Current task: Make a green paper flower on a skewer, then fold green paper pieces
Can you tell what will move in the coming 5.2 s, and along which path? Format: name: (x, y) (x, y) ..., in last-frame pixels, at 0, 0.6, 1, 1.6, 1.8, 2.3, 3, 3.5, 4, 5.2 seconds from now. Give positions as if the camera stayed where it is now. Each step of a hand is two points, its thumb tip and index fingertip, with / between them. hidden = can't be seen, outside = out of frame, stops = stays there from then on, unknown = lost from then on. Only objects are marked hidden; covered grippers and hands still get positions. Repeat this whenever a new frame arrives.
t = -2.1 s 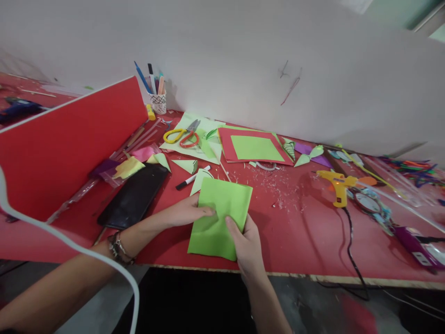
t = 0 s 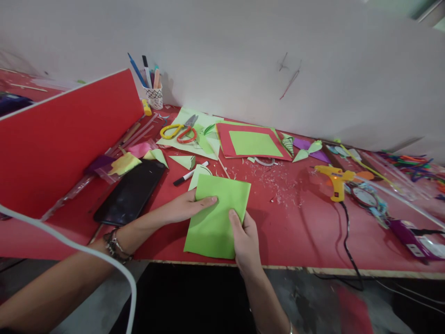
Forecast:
green paper sheet: (218, 217) (212, 225) (215, 222) (216, 217) (218, 217) (220, 205) (218, 198) (221, 195) (228, 233) (220, 227)
left hand: (222, 199)/(223, 198) (219, 203)/(219, 209) (219, 202)/(220, 208) (218, 205)/(221, 207) (219, 205)/(223, 210) (219, 204)/(222, 205) (216, 198)/(220, 195) (214, 198)/(213, 213) (219, 254)/(234, 244) (196, 242)/(206, 209)
right hand: (231, 211)/(222, 210) (231, 214)/(224, 220) (235, 210)/(222, 220) (235, 213)/(232, 231) (235, 215)/(237, 235) (236, 212)/(231, 230) (231, 214)/(235, 233) (242, 212)/(245, 231) (241, 211)/(245, 220) (233, 203)/(239, 207)

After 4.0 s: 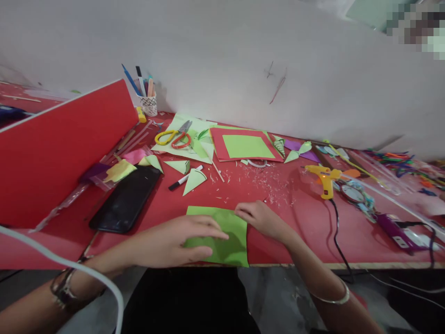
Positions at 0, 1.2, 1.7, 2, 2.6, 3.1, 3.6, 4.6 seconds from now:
green paper sheet: (222, 234) (216, 229) (216, 233) (216, 231) (215, 229) (215, 227) (214, 227) (214, 232)
left hand: (213, 253)/(228, 244) (192, 245)/(202, 212) (192, 249)/(201, 218) (191, 247)/(198, 218) (192, 246)/(200, 217) (192, 246)/(200, 217) (192, 246)/(200, 217) (210, 216)/(213, 203)
right hand: (235, 212)/(239, 221) (228, 205)/(234, 209) (202, 206)/(205, 204) (193, 204)/(199, 203) (210, 201)/(215, 197) (225, 199)/(229, 195) (231, 198)/(232, 195) (220, 206)/(220, 209)

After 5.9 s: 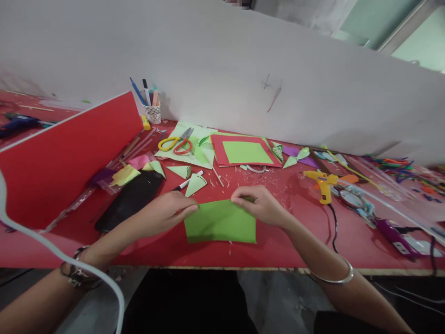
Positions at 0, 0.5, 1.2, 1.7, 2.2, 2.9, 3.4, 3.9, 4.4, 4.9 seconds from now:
green paper sheet: (220, 222) (225, 227) (210, 211) (215, 215) (213, 207) (220, 225) (205, 218) (218, 222) (226, 217) (223, 214)
left hand: (197, 207)/(190, 216) (212, 208)/(202, 213) (193, 196)/(183, 207) (200, 198)/(191, 210) (202, 193)/(202, 195) (212, 197)/(205, 206) (194, 194)/(189, 201) (206, 194)/(203, 198) (187, 184)/(184, 188) (214, 191)/(204, 200)
right hand: (232, 200)/(232, 206) (220, 207)/(221, 213) (250, 186)/(247, 188) (230, 194)/(228, 194) (225, 190)/(222, 192) (223, 198)/(222, 204) (249, 187)/(247, 190) (213, 197)/(216, 199) (228, 196)/(228, 202) (224, 194)/(221, 197)

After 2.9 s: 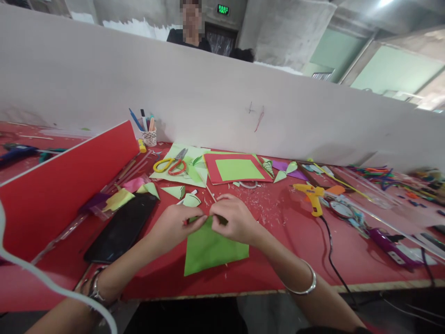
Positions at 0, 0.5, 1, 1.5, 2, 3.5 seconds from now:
green paper sheet: (214, 246) (199, 240) (212, 243) (219, 237) (217, 234) (206, 232)
left hand: (205, 218)/(199, 227) (188, 216)/(184, 222) (200, 215)/(197, 218) (181, 205)/(178, 210) (207, 211)/(198, 220) (204, 207)/(200, 215)
right hand: (216, 217)/(215, 224) (240, 205)/(239, 208) (207, 217)/(210, 219) (220, 215)/(221, 222) (217, 213)/(214, 216) (210, 212)/(210, 217)

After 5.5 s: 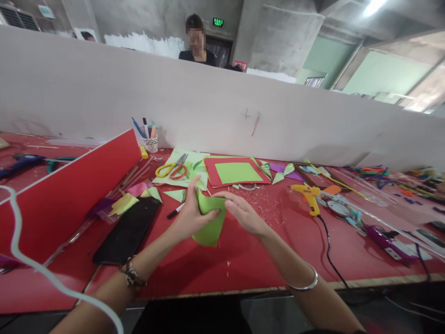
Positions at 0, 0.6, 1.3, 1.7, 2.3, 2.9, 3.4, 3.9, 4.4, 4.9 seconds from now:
green paper sheet: (210, 219) (219, 229) (210, 218) (209, 181) (203, 180) (205, 175) (203, 180) (213, 170) (222, 159) (217, 163)
left hand: (217, 208)/(200, 175) (226, 217)/(208, 171) (205, 181)/(216, 179) (201, 159)/(207, 147) (197, 147)/(203, 142) (189, 135)/(179, 151) (190, 140)/(181, 154) (195, 150)/(193, 159) (189, 148)/(191, 149) (186, 145)/(191, 150)
right hand: (219, 203)/(209, 202) (216, 203)/(214, 204) (222, 177)/(231, 195) unknown

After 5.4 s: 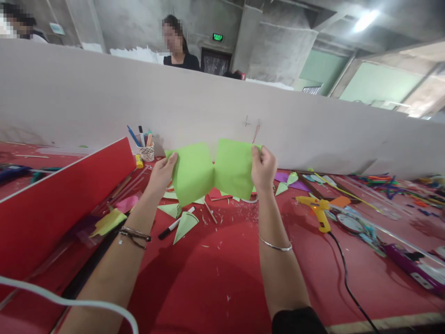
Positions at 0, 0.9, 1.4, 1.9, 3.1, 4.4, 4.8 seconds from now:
green paper sheet: (214, 171) (207, 168) (219, 165) (224, 166) (238, 159) (236, 246) (239, 268)
green paper half sheet: hidden hidden (179, 165) (188, 165) (164, 149) (200, 208) (200, 208)
left hand: (176, 153)/(182, 158) (167, 151)/(181, 152) (170, 155)/(181, 150) (172, 160)/(179, 156) (158, 154)/(162, 157) (218, 271)/(226, 238) (222, 271)/(230, 240)
right hand: (255, 147)/(263, 162) (227, 173)/(230, 155) (233, 157)/(226, 157) (224, 170)/(223, 169) (242, 157)/(239, 161) (260, 261)/(243, 259) (260, 276)/(249, 284)

